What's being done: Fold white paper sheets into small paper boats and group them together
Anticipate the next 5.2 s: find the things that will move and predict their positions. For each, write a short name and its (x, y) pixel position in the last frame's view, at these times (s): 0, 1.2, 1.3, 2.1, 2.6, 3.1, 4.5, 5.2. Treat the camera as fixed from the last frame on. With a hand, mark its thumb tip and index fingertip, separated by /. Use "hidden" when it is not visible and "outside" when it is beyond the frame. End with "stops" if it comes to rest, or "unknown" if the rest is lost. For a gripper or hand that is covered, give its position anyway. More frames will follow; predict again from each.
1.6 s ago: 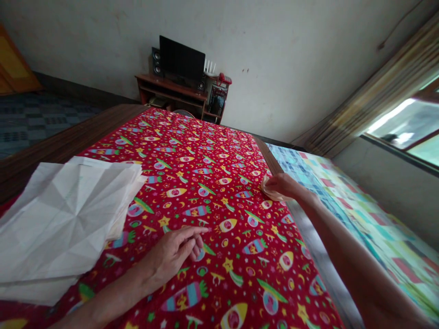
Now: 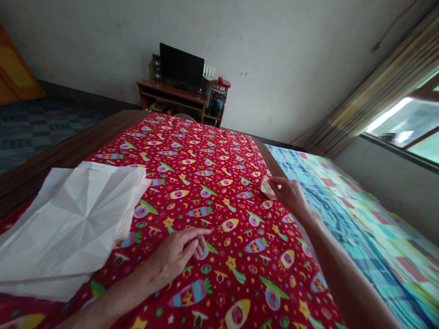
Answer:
creased white paper sheet: (86, 218) (86, 218) (86, 218) (86, 218) (88, 217) (115, 216) (198, 237) (202, 246)
left hand: (200, 239)/(212, 234) (84, 269)/(101, 230) (86, 271)/(102, 229) (88, 258)/(104, 225) (76, 253)/(102, 231) (109, 252)/(134, 234) (158, 250)/(179, 240) (170, 269)/(181, 268)
right hand: (271, 184)/(269, 190) (222, 239)/(228, 248) (222, 240)/(227, 247) (222, 240)/(228, 248) (222, 240)/(228, 247) (223, 242)/(228, 249) (230, 249)/(217, 249) (230, 261)/(222, 262)

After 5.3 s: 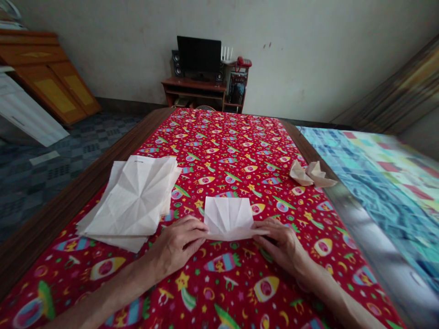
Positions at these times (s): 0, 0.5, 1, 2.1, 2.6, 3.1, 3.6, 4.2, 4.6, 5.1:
left hand: (204, 236)/(210, 238) (203, 224)/(202, 231) (204, 224)/(199, 234) (230, 234)/(240, 220) (228, 233)/(240, 220) (228, 234)/(239, 220) (230, 237)/(243, 224) (230, 244)/(243, 231) (209, 247)/(225, 233) (222, 231)/(229, 221)
right hand: (256, 236)/(251, 239) (253, 227)/(259, 238) (252, 225)/(258, 235) (253, 224)/(257, 231) (253, 223)/(258, 232) (254, 222)/(258, 232) (253, 222)/(257, 232) (244, 248)/(235, 222) (249, 255)/(242, 226) (243, 224)/(238, 216)

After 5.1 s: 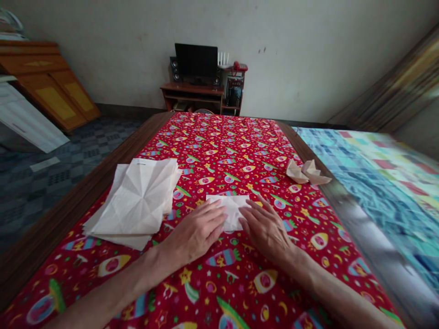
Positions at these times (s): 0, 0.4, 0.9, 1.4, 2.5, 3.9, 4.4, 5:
creased white paper sheet: (229, 213) (230, 212) (230, 211) (230, 209) (232, 224) (233, 213) stops
left hand: (222, 227)/(229, 218) (219, 231)/(221, 205) (219, 233)/(215, 204) (216, 227)/(217, 218) (217, 235)/(223, 234) (219, 216)/(215, 222) stops
right hand: (242, 221)/(237, 213) (246, 223)/(243, 203) (231, 234)/(221, 223) (225, 234)/(220, 221) (245, 230)/(237, 227) (249, 225)/(254, 234) (248, 225)/(253, 232) (250, 220)/(253, 230)

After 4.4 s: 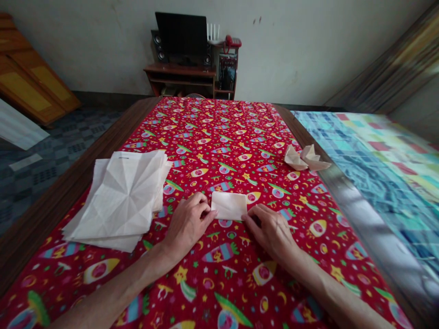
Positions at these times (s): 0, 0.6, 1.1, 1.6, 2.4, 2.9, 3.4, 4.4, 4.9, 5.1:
left hand: (215, 211)/(209, 216) (215, 207)/(209, 214) (213, 205)/(213, 192) (222, 218)/(232, 210) (227, 229)/(237, 213) (228, 230)/(237, 213) (228, 231)/(236, 214) (215, 234)/(225, 218) (225, 219)/(228, 213) (221, 217)/(229, 205)
right hand: (245, 217)/(251, 224) (247, 212)/(251, 221) (247, 211)/(251, 220) (247, 211)/(250, 219) (247, 211)/(250, 220) (247, 212)/(250, 220) (247, 211)/(250, 219) (248, 251)/(241, 219) (232, 224)/(227, 204) (241, 220)/(237, 199)

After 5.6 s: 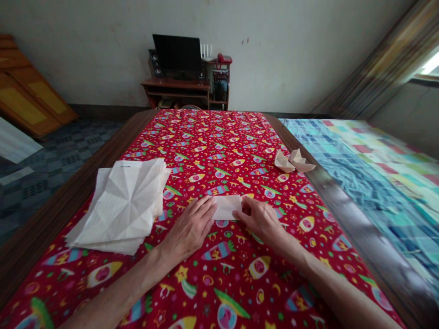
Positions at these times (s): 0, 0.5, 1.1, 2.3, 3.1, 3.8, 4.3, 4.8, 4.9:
creased white paper sheet: (226, 207) (239, 176) (227, 201) stops
left hand: (212, 219)/(220, 205) (203, 211)/(208, 189) (218, 223)/(222, 223) (216, 213)/(210, 217) (216, 212)/(211, 217) (216, 211)/(211, 216) (215, 211)/(219, 194) (220, 227)/(237, 213) (227, 234)/(237, 214)
right hand: (237, 212)/(243, 214) (255, 189)/(253, 191) (236, 223)/(232, 223) (244, 231)/(234, 219) stops

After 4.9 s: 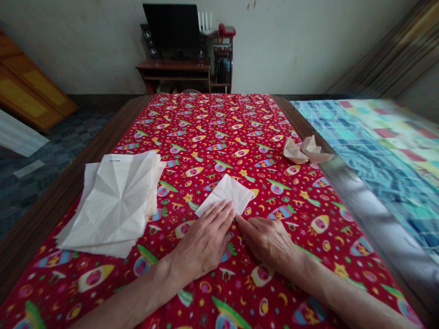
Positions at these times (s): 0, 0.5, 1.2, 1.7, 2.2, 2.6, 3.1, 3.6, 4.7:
creased white paper sheet: (227, 196) (228, 197) (227, 198) (227, 197) (227, 197) (229, 214) (224, 202) (220, 200) (218, 197)
left hand: (228, 235)/(240, 213) (226, 237)/(233, 213) (201, 237)/(213, 218) (211, 230)/(224, 218) (210, 223)/(222, 216) (215, 218)/(223, 211) (197, 233)/(217, 217) (192, 222)/(214, 210) (197, 225)/(216, 212)
right hand: (246, 229)/(236, 217) (245, 229)/(236, 218) (246, 228)/(237, 218) (245, 229)/(237, 219) (256, 196)/(243, 188) (244, 241)/(241, 238) (228, 233)/(227, 235) (229, 218)/(230, 224) (225, 205)/(234, 211)

